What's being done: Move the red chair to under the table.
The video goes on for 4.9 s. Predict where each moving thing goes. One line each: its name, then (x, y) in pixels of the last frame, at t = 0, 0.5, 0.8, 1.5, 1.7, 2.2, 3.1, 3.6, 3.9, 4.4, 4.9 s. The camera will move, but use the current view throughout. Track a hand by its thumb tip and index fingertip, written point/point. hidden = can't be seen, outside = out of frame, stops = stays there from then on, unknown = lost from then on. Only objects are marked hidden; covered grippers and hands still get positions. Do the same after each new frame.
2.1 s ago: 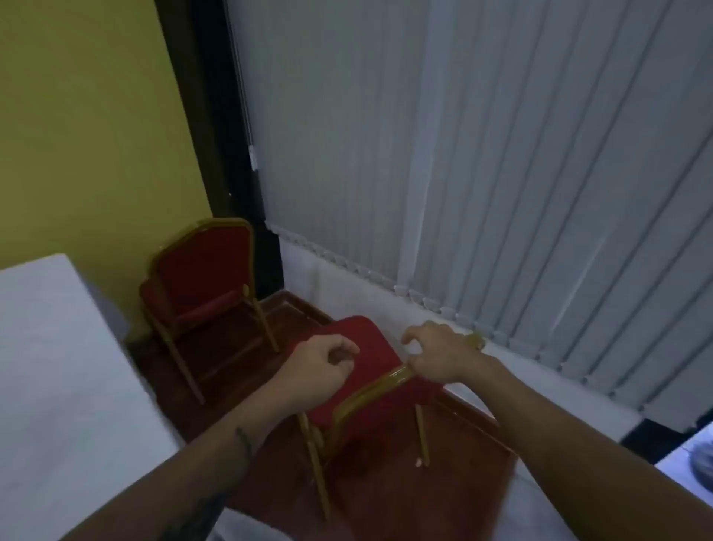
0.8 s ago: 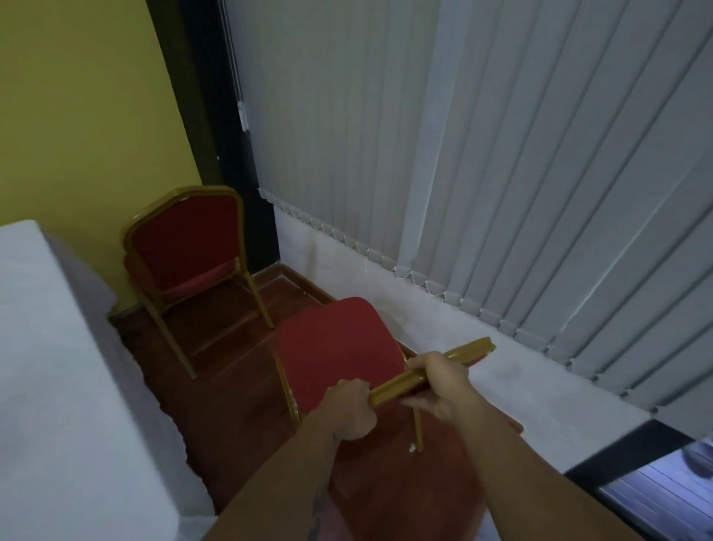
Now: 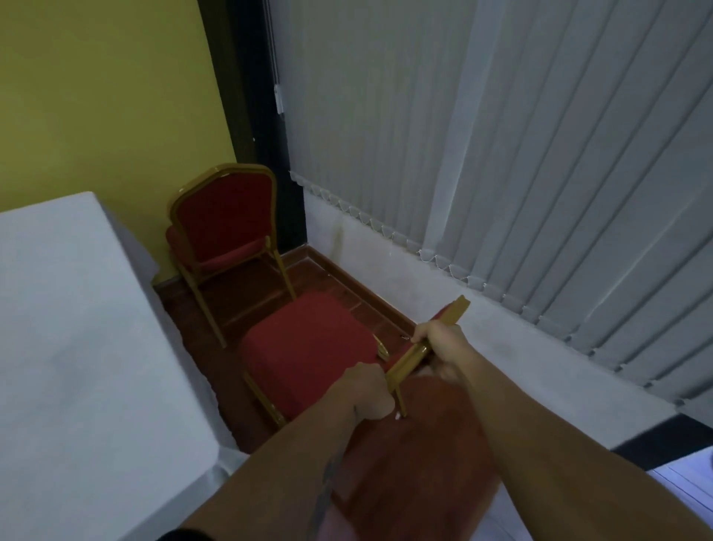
red chair with gold frame: (334, 363) (316, 346) (333, 327) (327, 329) (320, 328) (316, 326) (268, 321) (242, 314) (224, 321) (223, 315) (223, 315)
left hand: (387, 400)/(378, 388) (348, 379)/(344, 372) (345, 372)/(336, 358) (376, 366)/(357, 357) (379, 353)/(361, 347) (392, 315)/(373, 319) (341, 279)/(326, 289) (308, 264)/(291, 281) (292, 271)/(273, 285) (251, 209)/(243, 227) (228, 165)/(219, 164)
right hand: (412, 345)/(416, 333) (379, 307)/(384, 311) (384, 295)/(378, 296) (383, 283)/(377, 286) (372, 274)/(364, 280) (357, 255)/(350, 262) (313, 243)/(299, 232) (271, 235)/(261, 228) (252, 239)/(243, 232) (257, 197)/(247, 194) (251, 163)/(234, 158)

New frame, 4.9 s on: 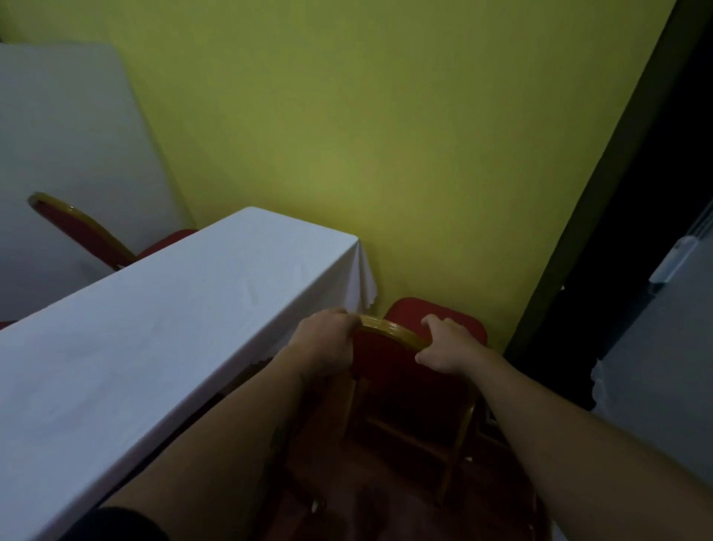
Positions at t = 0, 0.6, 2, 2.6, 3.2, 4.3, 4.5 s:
red chair with gold frame: (410, 363) (415, 361) (392, 377) (363, 375) (331, 367) (320, 353) (316, 346)
left hand: (351, 347)/(360, 330) (374, 333)/(375, 328) (396, 424)/(396, 415) (425, 408)/(419, 401) (410, 364)/(402, 361) (344, 351)/(343, 346) (340, 347)/(336, 342)
right hand: (418, 358)/(422, 325) (435, 369)/(410, 348) (458, 382)/(460, 382) (456, 345)/(458, 348) (420, 308)/(422, 308) (357, 291)/(369, 299) (356, 287)/(364, 295)

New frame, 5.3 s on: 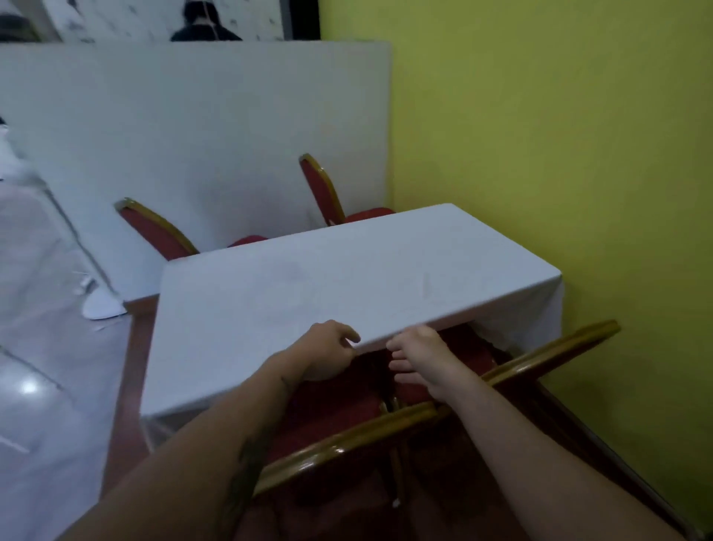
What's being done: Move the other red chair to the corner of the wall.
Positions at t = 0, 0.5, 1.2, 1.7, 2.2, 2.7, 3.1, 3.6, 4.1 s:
red chair with gold frame and white legs: (173, 240) (173, 240) (173, 240) (170, 237) (192, 242) (191, 242) (195, 235) (197, 230) (203, 230)
left hand: (347, 348)/(358, 340) (12, 304)/(47, 288) (20, 201)/(31, 214) (76, 190)/(85, 193) (132, 189)/(127, 209) (131, 200)/(123, 204) (142, 194)/(143, 197) (156, 181)/(162, 188) (166, 186)/(170, 176)
right hand: (390, 344)/(392, 340) (119, 293)/(124, 284) (118, 208)/(120, 206) (128, 209)/(138, 208) (146, 220)/(154, 220) (143, 224)/(152, 223) (132, 217)/(140, 215) (131, 207)/(144, 211) (147, 211)/(159, 219)

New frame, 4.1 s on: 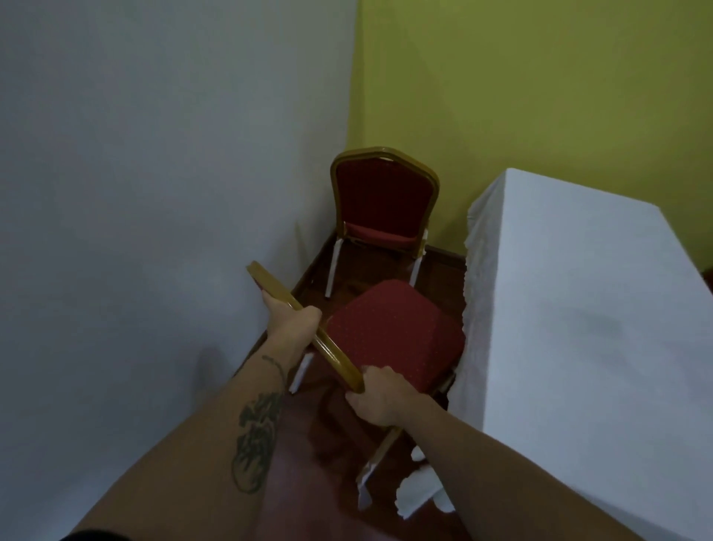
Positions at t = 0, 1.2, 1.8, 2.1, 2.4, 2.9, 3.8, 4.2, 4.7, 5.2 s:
red chair with gold frame and white legs: (362, 346) (354, 326) (371, 323) (382, 316) (395, 308) (402, 302) (407, 268) stops
left hand: (314, 315)/(264, 287) (302, 257)/(300, 244) (328, 241)/(333, 218) (349, 236)/(354, 214) (367, 226)/(371, 205) (387, 227)/(386, 204) (370, 143)/(379, 143) (364, 156)/(374, 158) (360, 160)/(368, 167) (338, 156)/(342, 148)
right hand: (346, 394)/(360, 388) (286, 325)/(313, 310) (303, 299)/(337, 292) (321, 289)/(350, 288) (338, 276)/(369, 274) (349, 279)/(383, 279) (412, 172)/(417, 168) (399, 168)/(414, 154) (399, 170)/(408, 159) (374, 171)/(383, 166)

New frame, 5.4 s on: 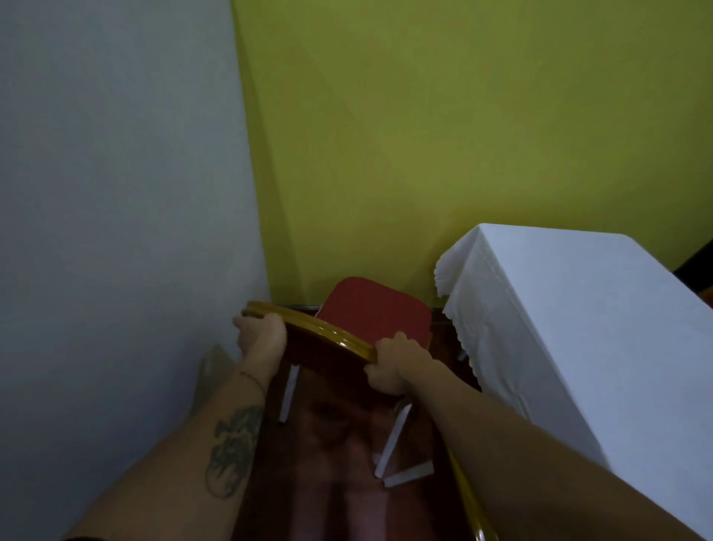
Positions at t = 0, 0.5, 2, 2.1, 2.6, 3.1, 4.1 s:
red chair with gold frame and white legs: (470, 508) (470, 508) (470, 508) (470, 508) (470, 508) (484, 521) (510, 528)
red chair with gold frame and white legs: (340, 340) (350, 349) (408, 306) (419, 302) (441, 296) (438, 322) (462, 332)
left hand: (272, 320)/(254, 319) (328, 327)/(294, 322) (373, 256)/(372, 254) (387, 250)/(385, 254) (422, 254)/(393, 236) (424, 277)/(424, 288) (458, 317)/(451, 315)
right hand: (368, 370)/(379, 352) (363, 378)/(367, 359) (355, 297)/(379, 294) (366, 295)/(389, 293) (405, 284)/(421, 274) (425, 401)/(439, 405) (465, 381)/(481, 386)

